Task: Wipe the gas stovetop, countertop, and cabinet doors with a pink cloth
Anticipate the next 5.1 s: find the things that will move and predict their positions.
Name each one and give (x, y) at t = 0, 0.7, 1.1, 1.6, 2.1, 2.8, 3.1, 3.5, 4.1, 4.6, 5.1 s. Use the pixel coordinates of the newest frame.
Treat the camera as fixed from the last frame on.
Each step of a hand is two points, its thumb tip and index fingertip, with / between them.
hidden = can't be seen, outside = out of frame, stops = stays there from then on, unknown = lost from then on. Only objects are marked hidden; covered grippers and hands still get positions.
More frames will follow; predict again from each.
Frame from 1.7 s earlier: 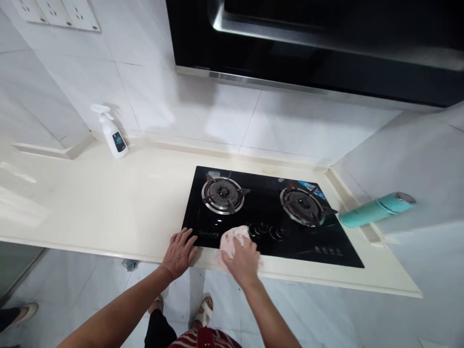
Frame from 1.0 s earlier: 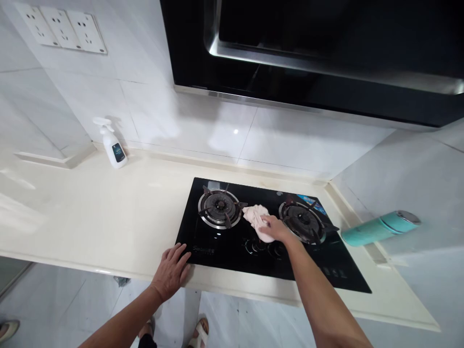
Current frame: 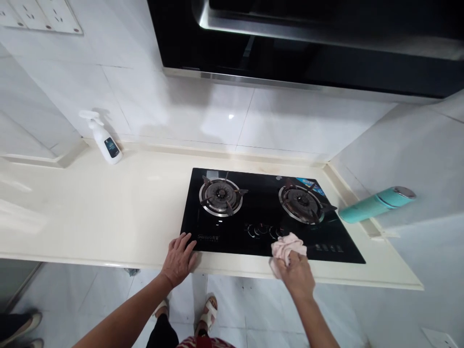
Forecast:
pink cloth: (288, 249) (250, 230) (250, 172) (250, 185) (247, 220) (194, 234) (159, 238) (237, 244) (211, 237) (150, 260) (212, 248)
left hand: (194, 253)/(196, 242) (173, 238)/(177, 230) (173, 235)/(177, 227) (171, 234)/(177, 227) (173, 234)/(177, 228) (154, 241)/(160, 236) (128, 240)/(136, 237) (146, 246)/(152, 246) (147, 254)/(152, 254) (114, 240)/(121, 238) (133, 265)/(139, 265)
right hand: (280, 259)/(286, 255) (255, 232)/(268, 222) (249, 173)/(250, 170) (248, 186)/(249, 180) (239, 216)/(246, 210) (179, 245)/(186, 236) (161, 238)/(168, 232) (250, 243)/(262, 240) (195, 242)/(209, 228) (158, 268)/(158, 256) (199, 256)/(211, 251)

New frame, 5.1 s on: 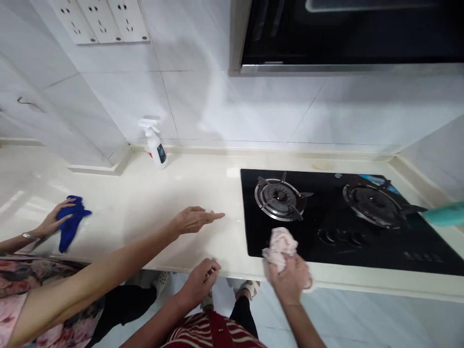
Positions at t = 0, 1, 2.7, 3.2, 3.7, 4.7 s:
pink cloth: (283, 253) (227, 244) (226, 247) (229, 248) (226, 239) (227, 206)
left hand: (217, 272)/(222, 273) (236, 247)/(232, 233) (233, 252)/(222, 235) (236, 250)/(227, 236) (233, 242)/(229, 229) (236, 208)/(232, 198)
right hand: (271, 262)/(281, 256) (305, 242)/(295, 240) unknown

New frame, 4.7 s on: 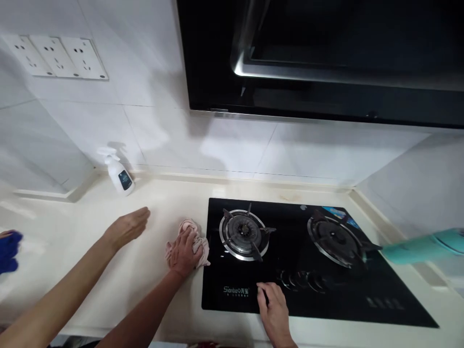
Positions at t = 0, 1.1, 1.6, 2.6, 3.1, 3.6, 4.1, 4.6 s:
pink cloth: (189, 244) (190, 243) (190, 242) (190, 243) (191, 243) (202, 263) (202, 274) (276, 292)
left hand: (199, 246)/(196, 233) (199, 244)/(196, 232) (199, 244)/(196, 233) (200, 245)/(197, 233) (201, 244)/(197, 232) (209, 260)/(207, 251) (192, 273)/(192, 256) (169, 283)/(169, 273)
right hand: (260, 290)/(256, 286) (261, 293)/(257, 290) (265, 274)/(269, 286) (262, 270)/(275, 259) (285, 343)/(278, 327) (254, 324)/(251, 307) (198, 300)/(200, 267) (279, 302)/(283, 287)

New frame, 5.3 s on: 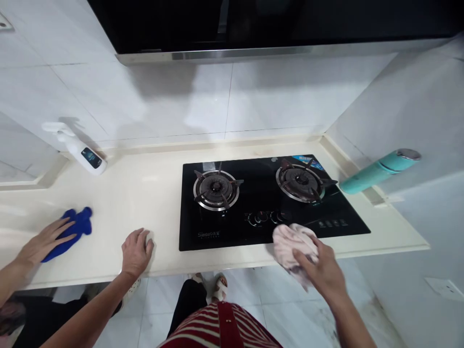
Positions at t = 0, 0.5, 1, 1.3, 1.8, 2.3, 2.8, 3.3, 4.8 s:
pink cloth: (294, 249) (222, 261) (314, 255) (225, 255) (205, 267) (245, 212) (206, 249) (184, 237) (186, 170)
left hand: (149, 240)/(148, 232) (149, 240)/(148, 233) (150, 240)/(149, 233) (150, 241)/(150, 233) (150, 242)/(150, 234) (149, 242)/(149, 235) (149, 243)/(150, 235) (147, 253)/(140, 242) (197, 170)/(196, 165)
right hand: (293, 249)/(305, 239) (217, 278)/(211, 258) (306, 260)/(320, 248) (217, 267)/(223, 257) (209, 264)/(208, 246) (239, 208)/(245, 201) (196, 264)/(195, 250) (196, 228)/(193, 220) unknown

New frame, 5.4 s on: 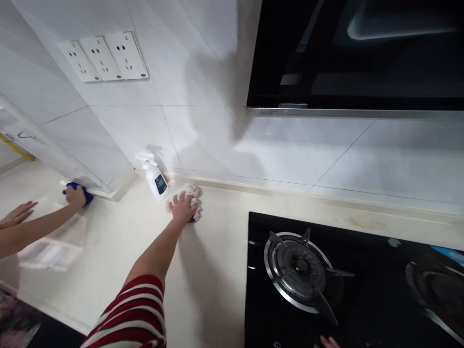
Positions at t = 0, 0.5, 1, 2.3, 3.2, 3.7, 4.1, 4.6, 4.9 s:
pink cloth: (186, 202) (233, 258) (232, 237) (199, 238) (196, 291) (147, 251) (114, 311) outside outside
left hand: (197, 205)/(195, 197) (246, 285)/(248, 266) (245, 252)/(244, 239) (212, 248)/(211, 232) (205, 315)/(206, 289) (159, 256)/(155, 242) (131, 311)/(127, 298) outside outside

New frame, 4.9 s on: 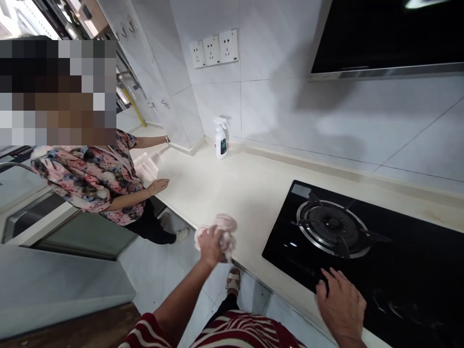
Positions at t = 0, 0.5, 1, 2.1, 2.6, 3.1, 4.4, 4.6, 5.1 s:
pink cloth: (218, 237) (201, 224) (305, 305) (280, 273) outside hidden outside (441, 280) (409, 286)
left hand: (226, 243)/(224, 233) (208, 225)/(202, 218) outside/(322, 322) (254, 233)/(251, 221) stops
right hand: (322, 282)/(323, 273) (321, 279)/(322, 271) outside (261, 284)/(270, 258) outside unknown

